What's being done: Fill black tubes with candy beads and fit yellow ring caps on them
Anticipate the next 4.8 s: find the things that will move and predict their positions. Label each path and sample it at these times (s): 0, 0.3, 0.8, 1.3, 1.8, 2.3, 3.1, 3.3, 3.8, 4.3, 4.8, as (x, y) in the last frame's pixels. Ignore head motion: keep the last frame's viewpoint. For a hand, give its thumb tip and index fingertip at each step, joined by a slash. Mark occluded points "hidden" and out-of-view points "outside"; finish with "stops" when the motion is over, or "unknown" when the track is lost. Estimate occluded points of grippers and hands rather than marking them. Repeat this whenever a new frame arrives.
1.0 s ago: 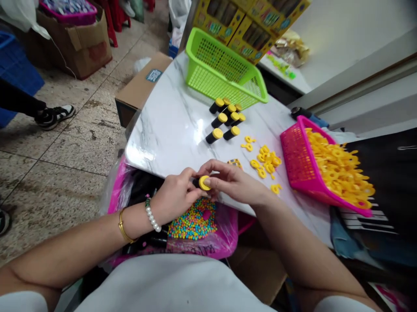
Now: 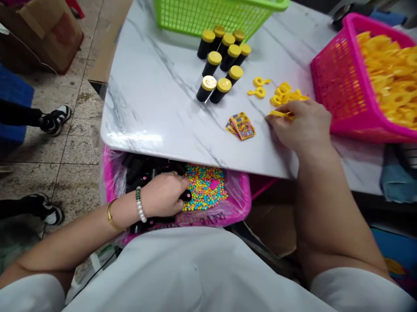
black tube: (186, 195) (188, 193) (193, 190) (207, 203) (184, 147) (179, 148) (181, 151) (182, 149) (182, 148) (207, 96) (204, 90)
yellow ring cap: (279, 114) (271, 118) (325, 116) (317, 134) (197, 150) (184, 143) (185, 147) (186, 145) (188, 144) (209, 88) (207, 80)
left hand: (179, 196)/(181, 192) (193, 197)/(191, 199) (193, 195)/(197, 195) (204, 211)/(218, 203) (186, 148)/(193, 138) (195, 148)/(196, 145) (192, 154)/(197, 143) (192, 154)/(195, 139) (190, 157)/(192, 143) (184, 166)/(190, 155) (186, 149)/(189, 145)
right hand: (271, 117)/(278, 110) (264, 121)/(262, 105) (302, 117)/(295, 103) (308, 133)/(300, 113) (199, 148)/(198, 142) (186, 142)/(197, 141) (186, 145)/(198, 138) (188, 147)/(197, 138) (183, 160)/(189, 142) (208, 102)/(210, 90) (204, 104)/(206, 62)

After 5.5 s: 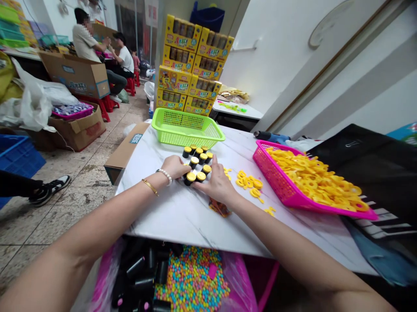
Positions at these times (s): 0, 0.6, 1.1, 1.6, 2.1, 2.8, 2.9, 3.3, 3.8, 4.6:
black tube with yellow cap: (200, 179) (199, 178) (198, 164) stops
black tube: (189, 179) (189, 177) (190, 162) stops
yellow ring cap: (191, 176) (190, 175) (191, 159) stops
black tube: hidden hidden hidden outside outside (182, 298) (184, 293) (187, 289) (191, 284) hidden
yellow ring cap: (255, 192) (255, 192) (255, 192) (243, 208) (264, 252) (255, 306) (253, 305) (256, 294) (254, 288) (251, 292)
black tube with yellow cap: (184, 169) (182, 162) (185, 156) stops
left hand: (189, 168)/(184, 168) (188, 183)/(179, 164) unknown
right hand: (193, 183)/(211, 154) (198, 186)/(208, 168) (197, 173)/(201, 164) (241, 214)/(242, 207) (258, 258)/(264, 251) (245, 302)/(249, 303) (243, 298)/(247, 298) (249, 289)/(251, 290) (247, 282)/(248, 283) (244, 282)/(245, 283)

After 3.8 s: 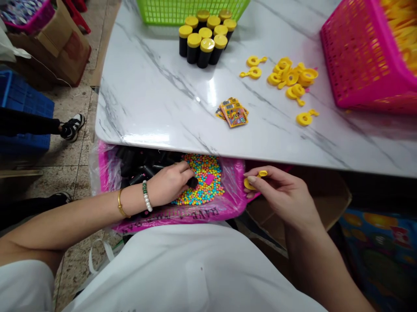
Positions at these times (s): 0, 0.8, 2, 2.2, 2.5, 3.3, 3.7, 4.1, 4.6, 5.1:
black tube: (192, 182) hidden (184, 183) (188, 183) (190, 181) (187, 187) (185, 141) (179, 143) stops
yellow ring cap: (251, 182) (248, 185) (247, 182) (250, 179) (247, 175) (243, 173) (211, 155) (180, 139) (183, 138) (186, 144)
left hand: (189, 185)/(192, 178) (178, 181)/(182, 180) (182, 185)/(188, 181) (186, 189)/(193, 178) (186, 188)/(195, 178) (182, 187)/(185, 185) (180, 148)/(179, 138) (174, 148)/(177, 144) (184, 147)/(180, 149) (173, 131)/(176, 147)
right hand: (246, 178)/(247, 179) (242, 178)/(243, 179) (243, 181)/(242, 176) (246, 177)/(244, 172) (243, 173)/(243, 167) (238, 170)/(240, 166) (207, 148)/(216, 147) (168, 131)/(185, 133) (168, 130)/(185, 133) (164, 133)/(187, 133)

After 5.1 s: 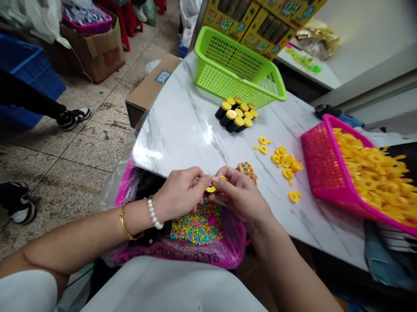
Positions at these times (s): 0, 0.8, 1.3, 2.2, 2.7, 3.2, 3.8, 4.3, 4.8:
black tube: (203, 181) (203, 179) (202, 185) (227, 129) stops
yellow ring cap: (211, 186) (210, 179) (208, 184) (232, 125) stops
black tube: hidden hidden hidden hidden hidden hidden (188, 224) (193, 227) (197, 231)
yellow ring cap: (263, 149) (263, 149) (263, 149) (265, 147) (266, 146) (272, 149) (269, 231) (253, 236) (257, 237)
left hand: (212, 176)/(208, 189) (213, 189)/(211, 178) (211, 189)/(209, 177) (191, 208)/(188, 211) (173, 201)/(172, 202) unknown
right hand: (209, 178)/(219, 179) (220, 176)/(216, 176) (205, 181)/(211, 177) (256, 135)/(252, 132) (267, 149)/(266, 145) (267, 150)/(276, 147) (270, 222)/(278, 216) (256, 226)/(254, 220) (261, 228)/(256, 210)

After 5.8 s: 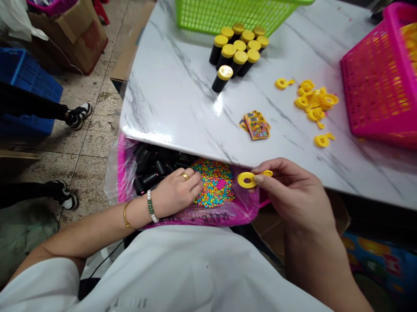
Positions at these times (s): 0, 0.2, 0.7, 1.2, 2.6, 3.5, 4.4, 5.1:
black tube: hidden hidden (202, 165) (195, 151) (195, 150) (243, 85) stops
yellow ring cap: (248, 179) (249, 180) (232, 179) (204, 147) (200, 145) (248, 77) stops
black tube: hidden hidden hidden hidden hidden (189, 188) (211, 190) (191, 140)
left hand: (199, 187)/(198, 185) (198, 187)/(200, 186) (202, 169)/(207, 157) (198, 152)/(195, 144) (200, 148)/(199, 141) (180, 186)/(198, 176) (206, 194)/(219, 188) (193, 145)/(190, 124)
right hand: (253, 177)/(257, 173) (256, 177)/(261, 174) (236, 171)/(238, 168) (195, 134)/(204, 140) (184, 144)/(195, 135) (262, 132)/(266, 125) (275, 163)/(272, 164) (330, 135)/(331, 135)

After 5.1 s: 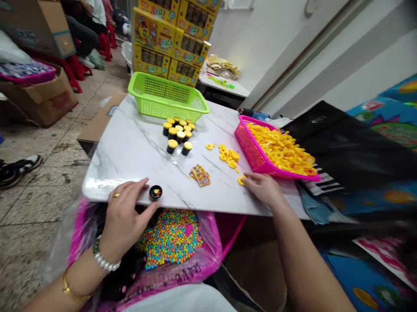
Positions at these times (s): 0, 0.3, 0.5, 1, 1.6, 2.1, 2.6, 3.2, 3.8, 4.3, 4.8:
black tube: (154, 194) (155, 194) (155, 193) (154, 195) (155, 198) (157, 196) (156, 198) (155, 200) (175, 159) (178, 154) (178, 154)
yellow ring cap: (242, 180) (238, 186) (237, 184) (247, 172) (154, 196) (154, 194) (158, 194) (156, 197) (176, 156) (179, 151) (179, 151)
yellow ring cap: hidden hidden hidden hidden hidden hidden hidden hidden hidden (238, 168) (250, 160)
left hand: (156, 198)/(152, 182) (162, 198)/(157, 183) (162, 199)/(159, 186) (160, 199)/(157, 187) (163, 200)/(159, 190) (161, 202)/(159, 197) (157, 193)/(164, 189) (161, 202)/(163, 191) (153, 220)/(153, 216) (147, 219)/(144, 217) (157, 235)/(157, 235)
right hand: (243, 179)/(245, 178) (240, 186)/(242, 183) (236, 186)/(237, 181) (242, 173)/(249, 172) (152, 194)/(159, 189) (151, 190)/(163, 190) (151, 192)/(164, 191) (149, 196)/(164, 189) (173, 162)/(178, 158) (238, 168)/(241, 167) (244, 164)/(245, 164)

